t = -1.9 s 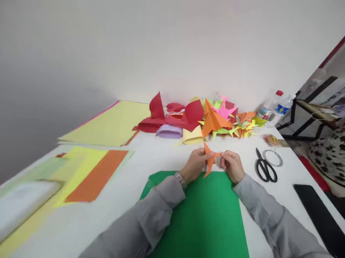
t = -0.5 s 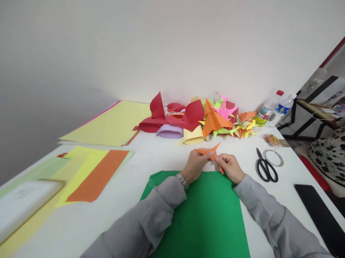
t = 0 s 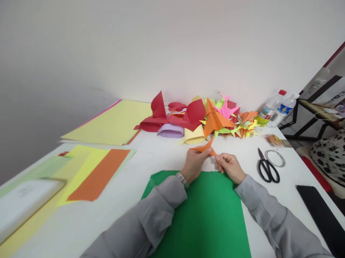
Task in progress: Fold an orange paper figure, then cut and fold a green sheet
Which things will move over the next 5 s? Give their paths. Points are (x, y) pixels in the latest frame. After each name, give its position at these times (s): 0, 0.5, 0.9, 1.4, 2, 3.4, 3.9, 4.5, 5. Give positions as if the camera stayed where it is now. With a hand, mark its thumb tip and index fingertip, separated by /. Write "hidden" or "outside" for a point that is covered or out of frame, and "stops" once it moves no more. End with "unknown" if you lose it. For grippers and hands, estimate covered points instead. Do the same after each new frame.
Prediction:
orange origami figure: (208, 149) (199, 144) (204, 146) stops
left hand: (213, 148)/(211, 151) (206, 144)/(203, 144) (209, 146)/(207, 147) (211, 147)/(209, 150) stops

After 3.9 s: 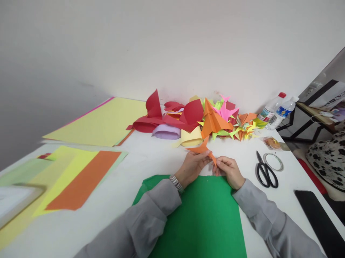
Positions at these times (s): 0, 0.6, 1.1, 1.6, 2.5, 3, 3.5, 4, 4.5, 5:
left hand: (211, 151)/(209, 153) (211, 151)/(208, 153) (211, 151)/(209, 153) (210, 150)/(208, 155) (211, 150)/(208, 155) (212, 152)/(211, 155) (214, 154)/(210, 153) (215, 157)/(210, 159) (217, 158)/(212, 160) (216, 160)/(211, 161)
right hand: (215, 161)/(214, 168) (215, 161)/(213, 167) (216, 161)/(213, 166) (215, 163)/(213, 164) (214, 165)/(213, 165) (216, 164)/(215, 163) (214, 162)/(215, 159) (216, 159)/(218, 160) stops

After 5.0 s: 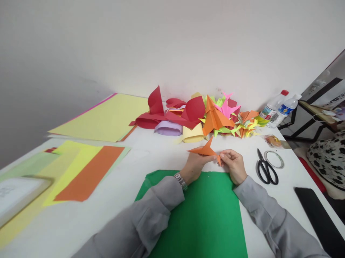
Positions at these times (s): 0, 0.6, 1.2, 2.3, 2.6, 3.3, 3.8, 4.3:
left hand: (218, 157)/(213, 157) (218, 157)/(213, 156) (217, 157)/(211, 156) (218, 157)/(215, 156) (220, 159)/(217, 146) (218, 155)/(214, 151) (219, 155)/(216, 153) unknown
right hand: (220, 154)/(221, 155) (218, 157)/(220, 155) (226, 150)/(223, 155) (218, 159)/(220, 164) (223, 158)/(224, 163) (220, 157)/(221, 155) (220, 155)/(220, 154) (224, 153)/(225, 155)

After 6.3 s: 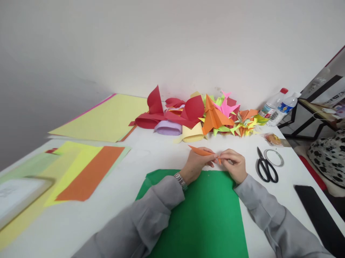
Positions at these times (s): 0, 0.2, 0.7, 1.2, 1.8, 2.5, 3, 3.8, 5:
orange origami figure: (203, 152) (202, 152) (202, 152) (202, 153) (203, 153) (203, 152) (210, 156) stops
right hand: (222, 158)/(218, 159) (221, 156)/(219, 155) (217, 157)/(219, 157) (217, 158)/(219, 157) (218, 155)/(218, 158) (219, 155)/(219, 160) (219, 156)/(220, 169) (221, 153)/(223, 167) (226, 150)/(229, 163)

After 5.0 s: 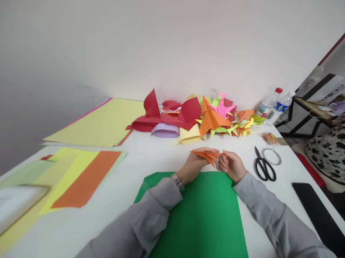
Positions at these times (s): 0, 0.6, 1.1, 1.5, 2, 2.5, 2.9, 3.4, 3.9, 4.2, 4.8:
left hand: (217, 159)/(216, 153) (216, 155)/(214, 154) (218, 157)/(217, 156) (219, 158)/(216, 155) (219, 158)/(216, 161) (217, 158)/(213, 161) (219, 160)/(215, 162) (219, 160)/(213, 163) (221, 162)/(216, 162) (221, 161)/(213, 162) (214, 152)/(211, 160)
right hand: (223, 150)/(226, 164) (220, 152)/(220, 152) (220, 152)/(222, 153) (220, 152)/(221, 154) (219, 153)/(218, 156) (222, 150)/(221, 154) (218, 153)/(220, 159) (215, 156)/(219, 161) (218, 153)/(221, 161) (217, 154)/(220, 162) (217, 155)/(218, 156)

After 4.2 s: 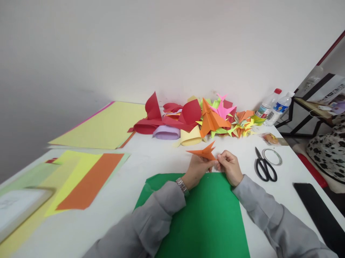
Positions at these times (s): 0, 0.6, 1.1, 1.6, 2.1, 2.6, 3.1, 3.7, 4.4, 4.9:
orange origami figure: (206, 153) (210, 150) (213, 151) (215, 151) (214, 150) (210, 150) (210, 150) (213, 154) stops
left hand: (221, 162)/(214, 163) (214, 153)/(212, 161) (210, 149)/(207, 155) (205, 145)/(203, 152) (200, 142)/(206, 152) (214, 153)/(212, 159) (214, 153)/(210, 161) (215, 157)/(212, 162) (204, 143)/(207, 151) (210, 147)/(209, 157)
right hand: (217, 155)/(221, 163) (217, 156)/(218, 157) (215, 157)/(221, 161) (217, 157)/(222, 161) (218, 156)/(223, 160) (217, 156)/(218, 157) (221, 152)/(220, 159) (229, 148)/(221, 152) (216, 156)/(218, 158) (216, 158)/(217, 156)

